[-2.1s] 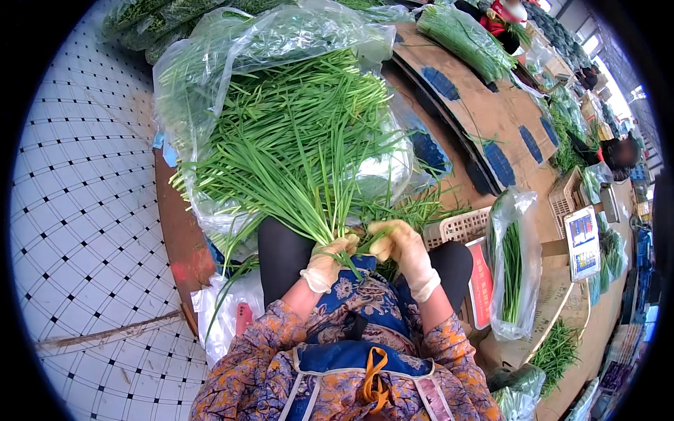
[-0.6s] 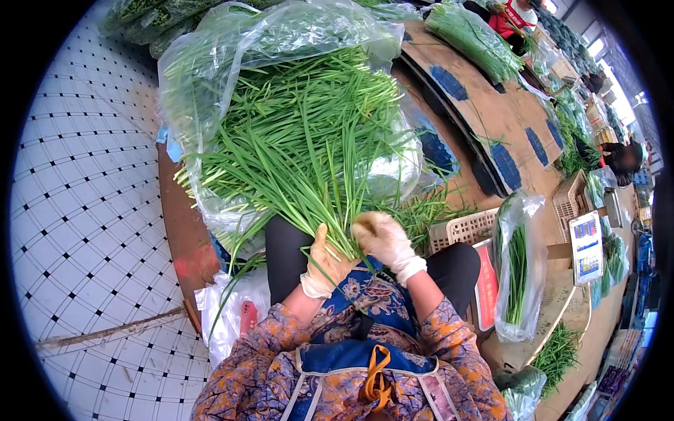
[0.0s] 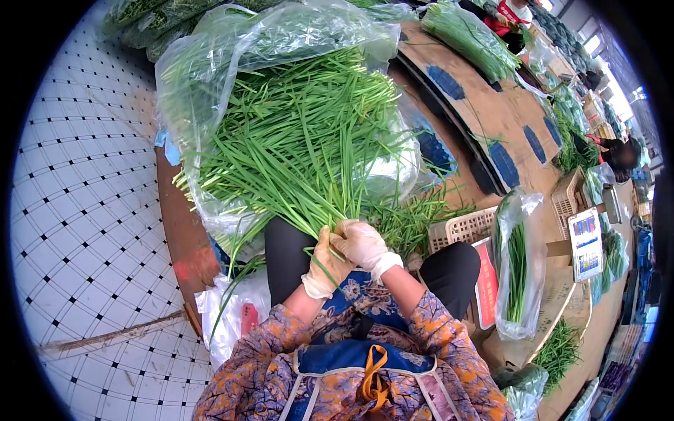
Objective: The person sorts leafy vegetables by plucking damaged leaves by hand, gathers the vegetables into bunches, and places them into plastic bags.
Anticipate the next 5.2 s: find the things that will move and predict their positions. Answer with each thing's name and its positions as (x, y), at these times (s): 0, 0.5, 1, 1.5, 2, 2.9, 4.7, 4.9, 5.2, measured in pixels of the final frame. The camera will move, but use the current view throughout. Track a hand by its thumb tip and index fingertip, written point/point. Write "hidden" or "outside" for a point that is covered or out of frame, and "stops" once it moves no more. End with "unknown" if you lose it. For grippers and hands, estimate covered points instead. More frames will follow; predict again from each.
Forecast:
bunch of garlic chives: (307, 192) (311, 193) (314, 192) (313, 192) (313, 193) (318, 191) (316, 185) (349, 156) (380, 158)
left hand: (324, 226)/(350, 222) (324, 221)/(349, 219) (337, 221)/(349, 225) (328, 230)/(347, 227) (346, 220)/(356, 219) (346, 233)/(356, 226) (361, 243)/(363, 229) (375, 245)/(368, 219) (366, 232)/(386, 222)
right hand: (334, 234)/(343, 236) (414, 231)/(413, 234) (418, 221)/(416, 229) (307, 284)/(308, 281) (416, 215)/(419, 202) (358, 270)/(358, 283) (368, 246)/(378, 223) (344, 224)/(366, 193) (371, 212)/(359, 195)

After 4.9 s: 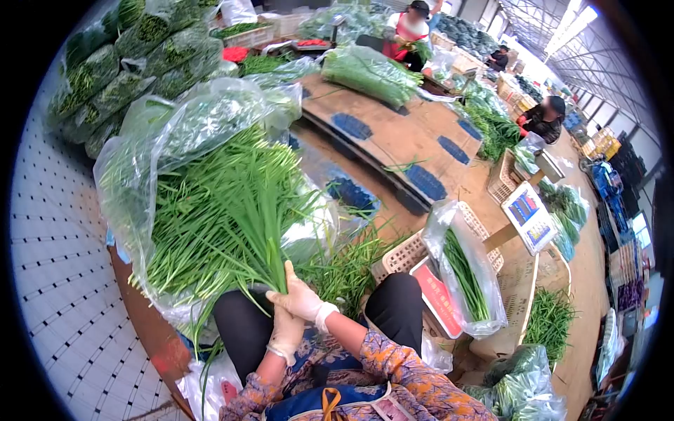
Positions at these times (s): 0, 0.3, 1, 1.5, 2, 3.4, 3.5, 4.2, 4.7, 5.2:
bunch of garlic chives: (261, 232) (275, 231) (261, 262) (255, 258) (260, 258) (269, 262) stops
left hand: (307, 302)/(295, 282) (279, 297)/(298, 283) (289, 296)/(296, 292) (288, 293)/(291, 291) (295, 296)/(291, 288) (292, 301)/(306, 293) (298, 301)/(304, 293) (275, 299)/(300, 290) (281, 298)/(300, 290) (291, 302)/(308, 296)
right hand: (272, 292)/(286, 259) (279, 279)/(270, 266) (304, 281)/(309, 275) (316, 305)/(315, 302) (324, 287)/(334, 268) (306, 290)/(304, 294) (307, 292)/(307, 295) (308, 283)/(304, 279) (307, 284)/(313, 266) (288, 319)/(291, 321)

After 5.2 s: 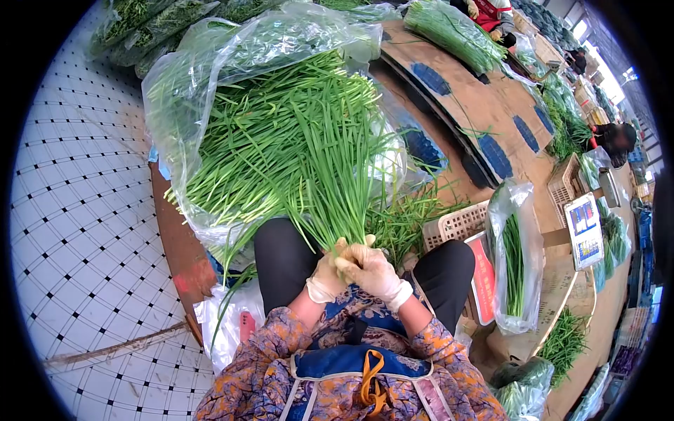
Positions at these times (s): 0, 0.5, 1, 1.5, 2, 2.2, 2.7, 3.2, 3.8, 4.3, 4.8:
bunch of garlic chives: (337, 195) (337, 194) (339, 196) (341, 192) (388, 190) (427, 194) (463, 170) (511, 264) stops
left hand: (345, 244)/(364, 241) (335, 239)/(355, 236) (337, 239)/(360, 238) (354, 242)/(365, 236) (381, 270)/(369, 235) (382, 298)/(384, 275) (489, 221)/(490, 172) (506, 210)/(505, 189) (342, 236)/(339, 216) (224, 260)/(224, 254) (254, 210)/(247, 199)
right hand: (340, 261)/(342, 264) (350, 243)/(361, 238) (360, 238)/(364, 240) (344, 273)/(347, 272) (373, 228)/(369, 222) (421, 225)/(408, 213) (497, 250)/(510, 222) (514, 288)/(530, 275) (324, 238)/(318, 225) (295, 233)/(303, 233) (323, 214)/(318, 222)

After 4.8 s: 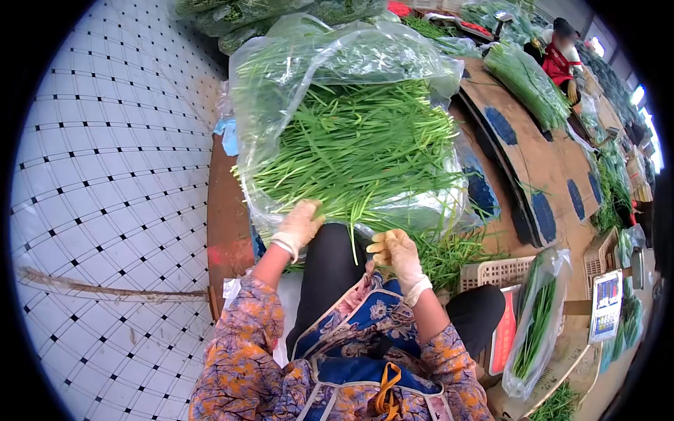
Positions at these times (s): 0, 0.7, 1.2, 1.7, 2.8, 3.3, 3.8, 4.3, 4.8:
bunch of garlic chives: hidden (355, 191) (375, 191) (377, 176) (339, 174) (356, 141) (346, 109) (376, 194) (375, 200)
few garlic chive stalks: (405, 216) (444, 209) (419, 207) (390, 188) (413, 190) (387, 166) (461, 212) (409, 198) hidden
left hand: (320, 210)/(315, 197) (329, 212)/(318, 202) (340, 215)/(334, 205) (351, 204)/(341, 181) (313, 218)/(302, 189) (299, 155)/(305, 138) (367, 150)/(370, 154) (385, 241)/(399, 237) (371, 235)/(395, 235)
right hand: (386, 231)/(379, 237) (443, 245)/(433, 241) (417, 239)/(413, 230) (373, 231)/(383, 214) (392, 211)/(388, 207) (373, 204)/(380, 197) (440, 213)/(434, 213) (400, 234)/(403, 236) (399, 246)/(396, 237)

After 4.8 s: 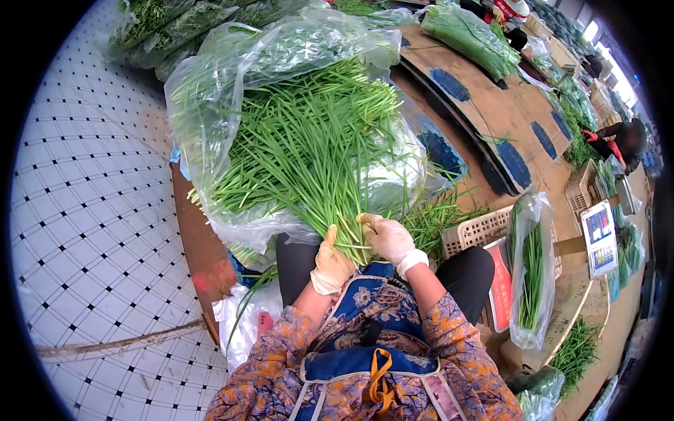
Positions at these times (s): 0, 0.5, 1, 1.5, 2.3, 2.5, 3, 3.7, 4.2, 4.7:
right hand: (363, 230)/(359, 221) (352, 217)/(354, 222) (344, 229)/(349, 227) (424, 221)/(421, 225) (376, 225)/(377, 224) (385, 223)/(389, 220) (381, 221)/(378, 226) (364, 233)/(370, 238) (395, 232)/(395, 232) (375, 224)/(372, 229)

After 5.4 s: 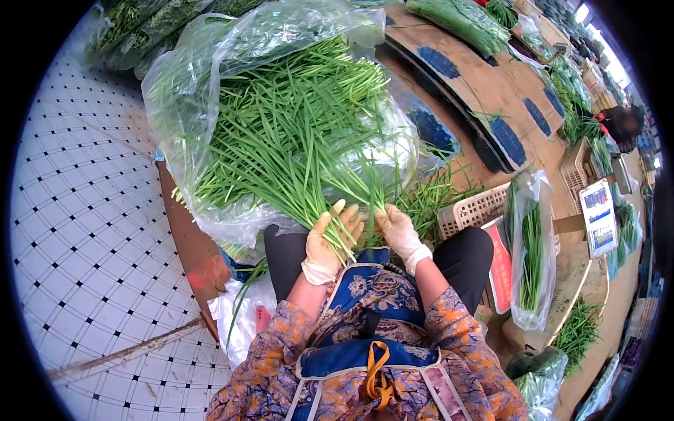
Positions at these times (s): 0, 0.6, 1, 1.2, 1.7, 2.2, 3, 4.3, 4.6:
bunch of garlic chives: (297, 184) (297, 181) (299, 179) (304, 177) (305, 179) (310, 178) (347, 162) (355, 187) (351, 186)
left hand: (325, 214)/(344, 204) (335, 213)/(342, 206) (321, 207)/(347, 203) (322, 210)/(352, 202) (336, 216)/(347, 210) (334, 215)/(350, 207) (367, 233)/(359, 218) (370, 237)/(380, 231) (356, 229)/(374, 231)
right hand: (374, 214)/(370, 212) (396, 195)/(389, 197) (415, 170)/(411, 156) (364, 223)/(360, 218) (371, 225)/(370, 225) (358, 216)/(360, 215) (348, 220)/(354, 201) (392, 214)/(396, 198) (382, 215)/(383, 195)

